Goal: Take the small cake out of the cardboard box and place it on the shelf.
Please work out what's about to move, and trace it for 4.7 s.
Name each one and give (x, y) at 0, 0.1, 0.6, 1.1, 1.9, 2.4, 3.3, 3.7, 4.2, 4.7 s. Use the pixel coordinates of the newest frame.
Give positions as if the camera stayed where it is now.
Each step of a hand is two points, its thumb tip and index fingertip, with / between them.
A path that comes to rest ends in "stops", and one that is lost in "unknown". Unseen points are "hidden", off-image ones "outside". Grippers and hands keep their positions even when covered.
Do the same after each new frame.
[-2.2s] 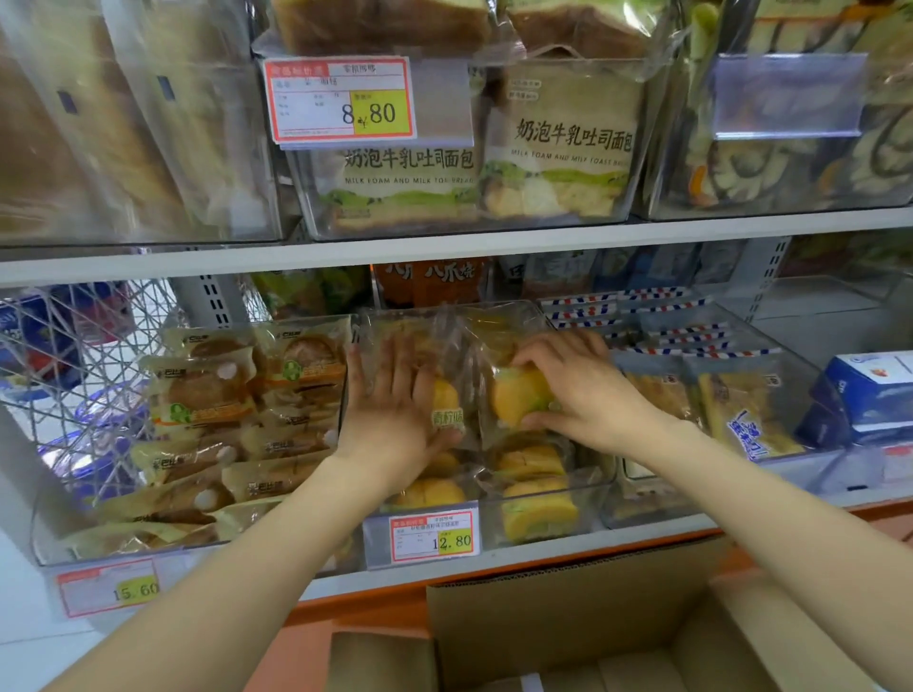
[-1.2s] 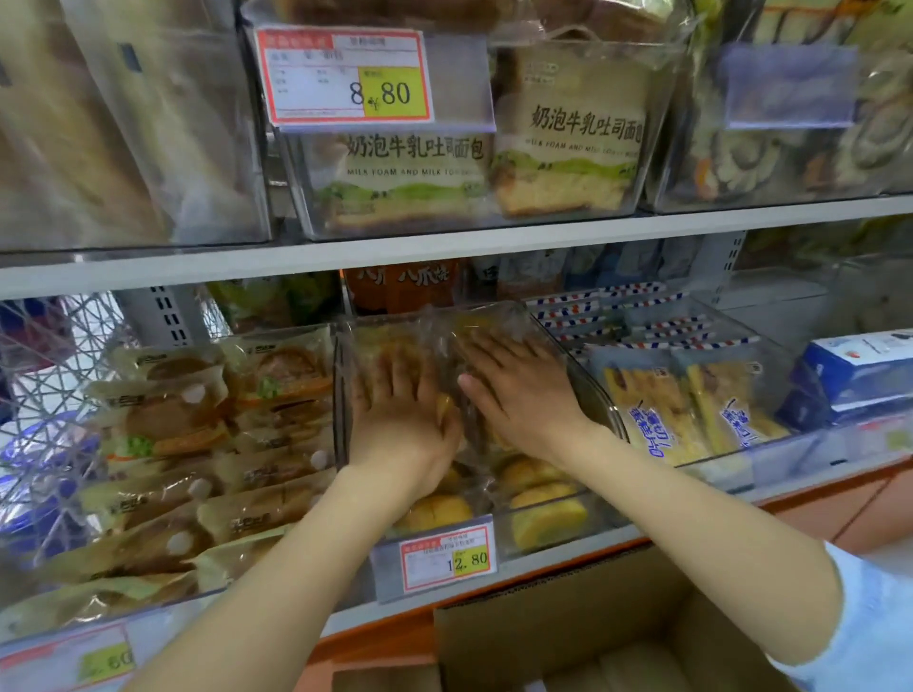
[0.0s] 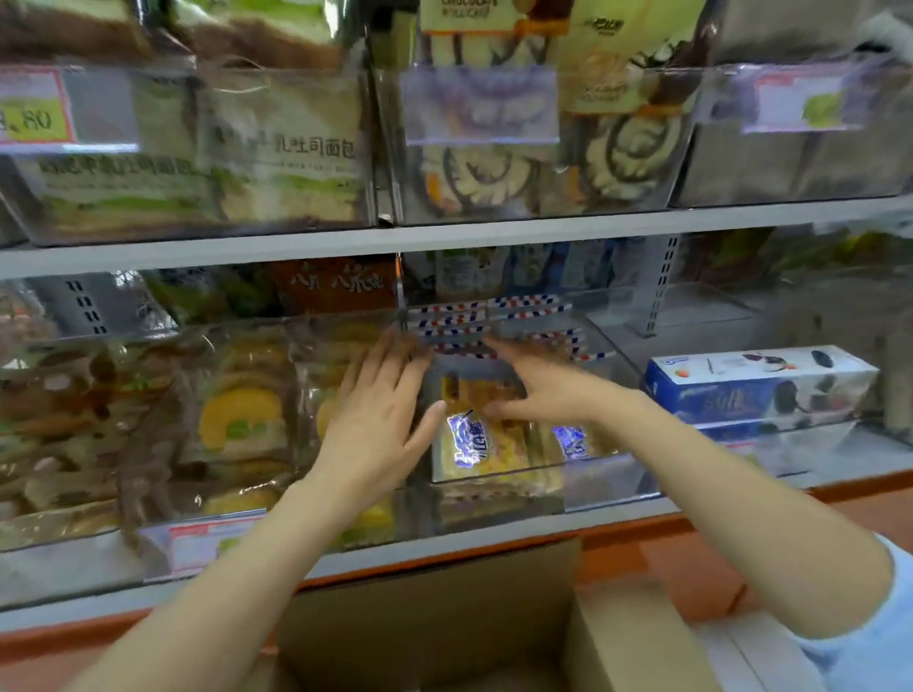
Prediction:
sliced cake packet with striped edge: (478, 421) (478, 421) (479, 420) (492, 426) (498, 448) (489, 437) (490, 439) (492, 433) (499, 452) (493, 454)
left hand: (445, 400)/(427, 349) (459, 409)/(432, 347) (469, 394)/(441, 356) (500, 396)/(463, 354) (499, 403)/(488, 409) (484, 378)/(471, 374) (492, 364)/(475, 371) (484, 362)/(470, 359) (507, 385)/(480, 382) (504, 416)/(488, 410)
right hand: (481, 410)/(481, 336) (478, 421)/(478, 337) (494, 390)/(478, 350) (519, 412)/(509, 380) (490, 374)/(484, 361) (483, 365)/(479, 366) (508, 351)/(495, 350) (508, 359)/(500, 358) (517, 362)/(498, 351) (509, 358)/(502, 354)

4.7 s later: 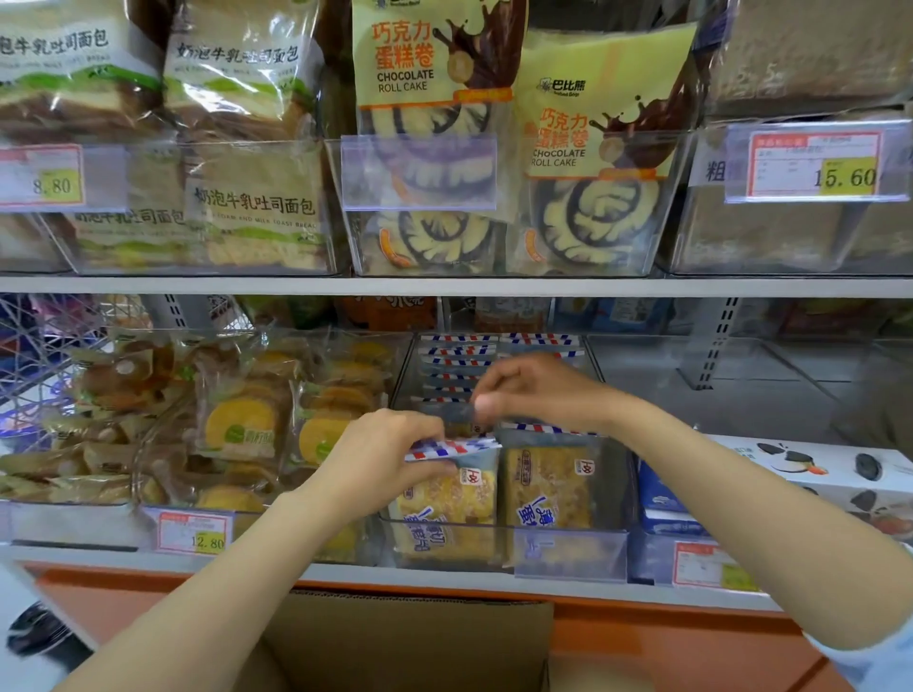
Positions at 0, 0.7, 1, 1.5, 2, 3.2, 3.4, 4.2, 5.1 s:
left hand: (460, 467)/(442, 458) (449, 482)/(435, 468) (464, 468)/(457, 447) (462, 463)/(450, 413) (464, 460)/(446, 432) (464, 433)/(449, 396) (465, 430)/(447, 380) (462, 483)/(450, 387) (480, 479)/(460, 371)
right hand: (471, 409)/(469, 403) (468, 431)/(467, 428) (468, 394)/(465, 390) (458, 402)/(454, 408) (470, 403)/(466, 401) (459, 393)/(452, 388) (462, 386)/(452, 380) (452, 383)/(449, 368) (502, 390)/(501, 358)

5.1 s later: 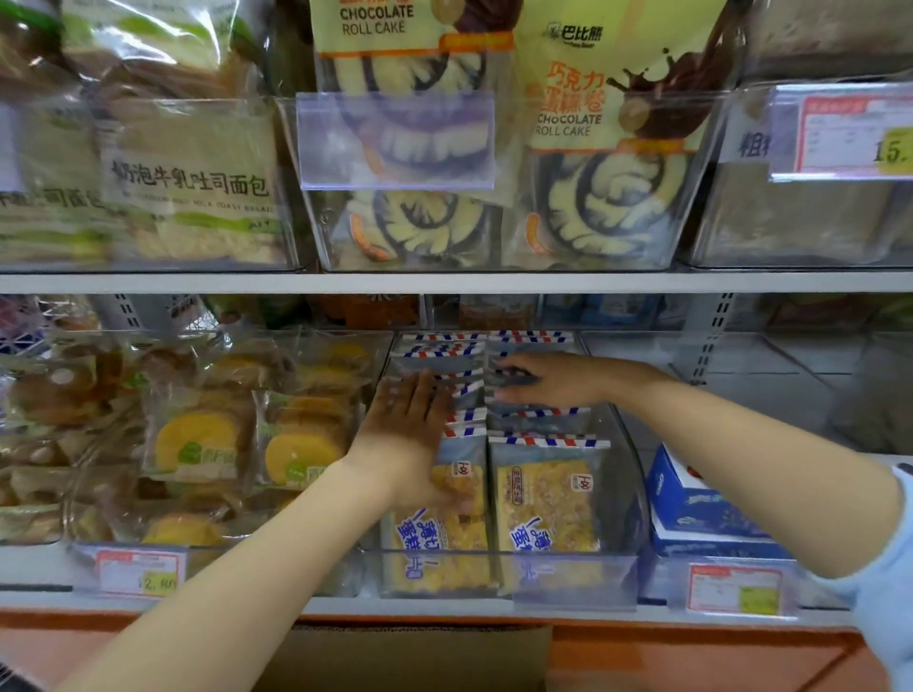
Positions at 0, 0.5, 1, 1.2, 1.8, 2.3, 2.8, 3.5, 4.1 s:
left hand: (472, 496)/(448, 375) (456, 504)/(449, 374) (525, 458)/(514, 446) (552, 464)/(537, 434) (558, 459)/(548, 434) (538, 445)/(543, 439) (541, 449)/(548, 437) (541, 436)/(551, 398) (577, 465)/(551, 424)
right hand: (494, 396)/(491, 358) (480, 372)/(472, 340) (563, 442)/(563, 435) (554, 434)/(548, 433) (560, 400)/(551, 393) (565, 417)/(560, 412) (551, 401)/(547, 389) (572, 407)/(562, 393) (562, 397)/(554, 388)

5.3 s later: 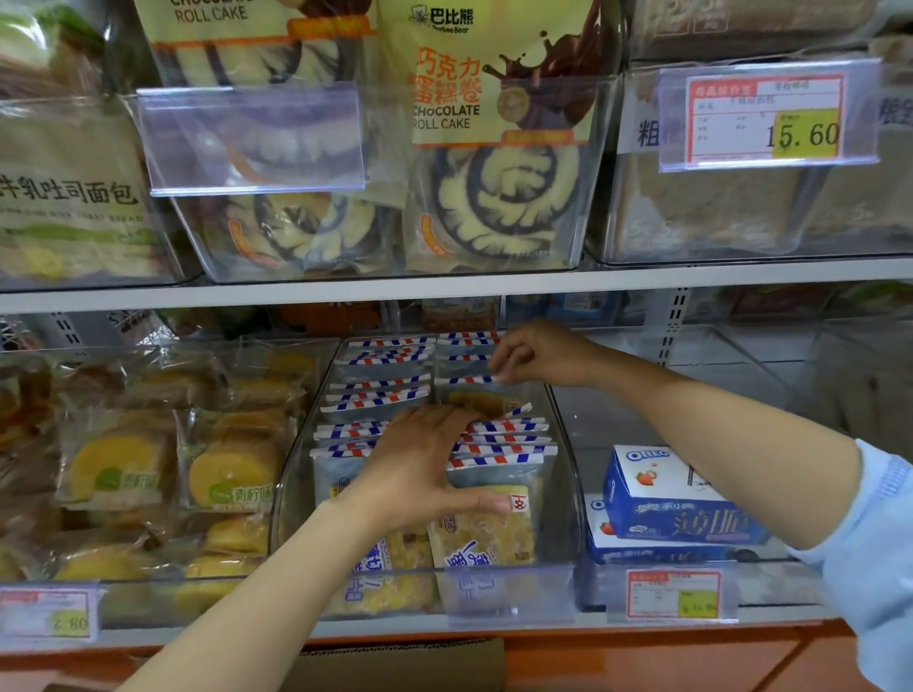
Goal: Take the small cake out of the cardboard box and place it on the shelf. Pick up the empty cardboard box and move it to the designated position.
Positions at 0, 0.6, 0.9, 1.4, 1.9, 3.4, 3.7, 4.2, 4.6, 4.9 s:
open cardboard box: (392, 669) (392, 669) (392, 669) (392, 669) (392, 669) (392, 669) (392, 669) (392, 669) outside outside
blue and white Oreo box: (728, 499) (728, 499) (728, 499) (728, 499) (728, 499) (718, 510) (728, 514) (727, 531) stops
sliced cake packet with striped edge: (488, 526) (491, 502) (491, 511) stops
left hand: (511, 497)/(492, 405) (509, 444)/(473, 362) (467, 496)/(442, 430) (445, 447)/(429, 388) (448, 457)/(425, 379) (630, 540)/(615, 435) (623, 542)/(606, 425) outside/(489, 661) outside/(454, 650) outside
right hand: (496, 379)/(493, 368) (497, 359)/(493, 350) (492, 429)/(495, 405) (447, 386)/(440, 340) (438, 396)/(446, 356) (773, 527)/(748, 442) (771, 533)/(774, 436) outside outside outside

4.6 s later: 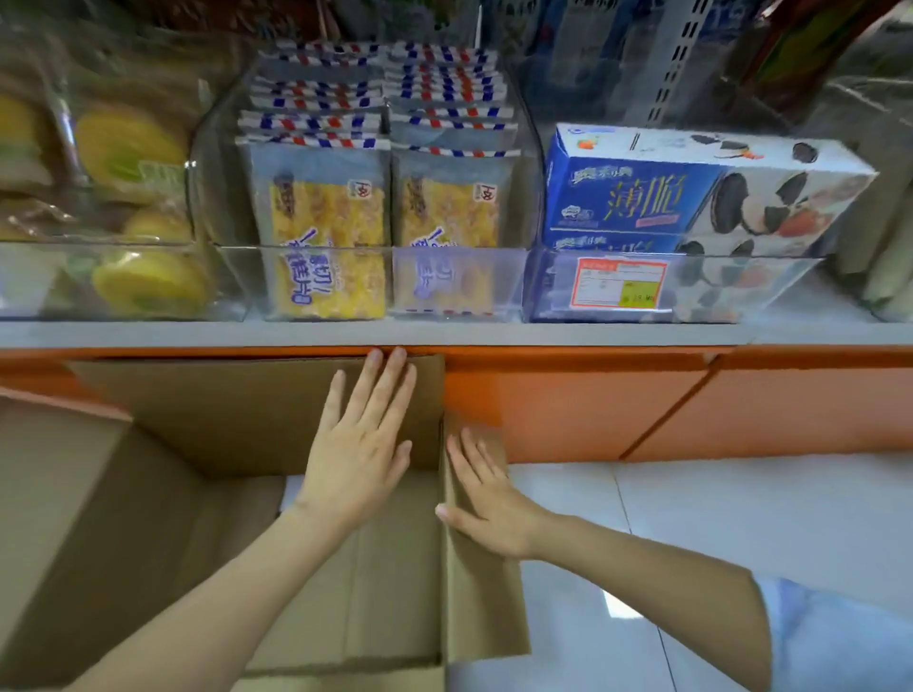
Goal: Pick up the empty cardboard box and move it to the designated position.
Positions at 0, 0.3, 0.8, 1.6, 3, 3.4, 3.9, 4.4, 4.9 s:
open cardboard box: (257, 542) (181, 608) (150, 637) outside hidden hidden hidden hidden hidden
left hand: (404, 441)/(404, 368) (340, 469)/(322, 396) (357, 641)/(319, 607) outside unknown
right hand: (434, 505)/(451, 437) (388, 541)/(379, 470) (350, 542)/(331, 482) (19, 611)/(8, 542) outside unknown

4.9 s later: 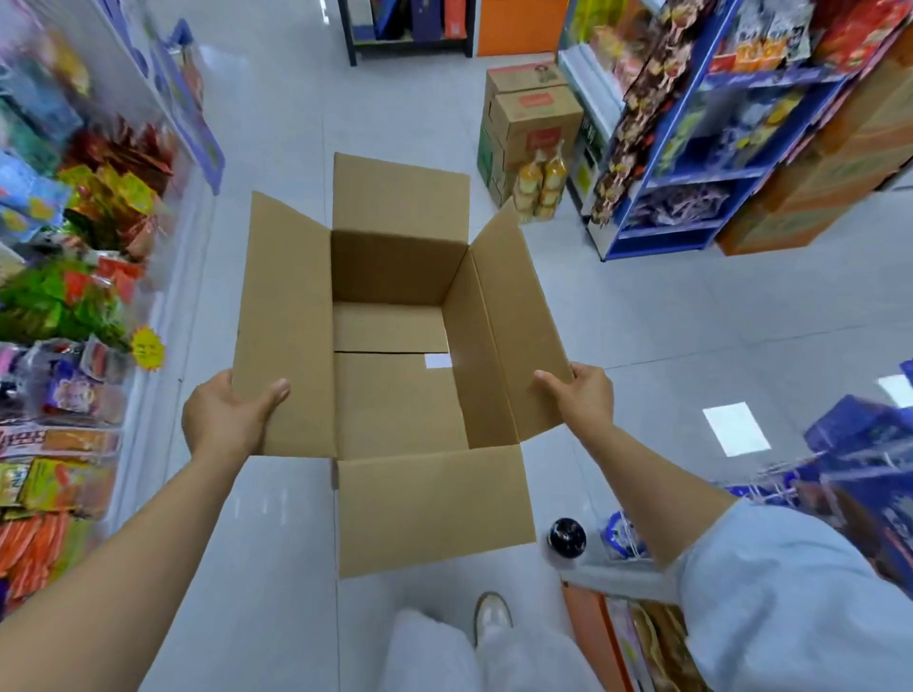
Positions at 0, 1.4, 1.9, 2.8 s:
open cardboard box: (399, 364) (473, 54) (520, 0) outside
left hand: (286, 378)/(265, 384) (412, 41)/(400, 47) outside outside/(487, 7)
right hand: (537, 366)/(545, 372) (554, 66)/(560, 77) (586, 10)/(591, 20) (592, 7)/(598, 19)

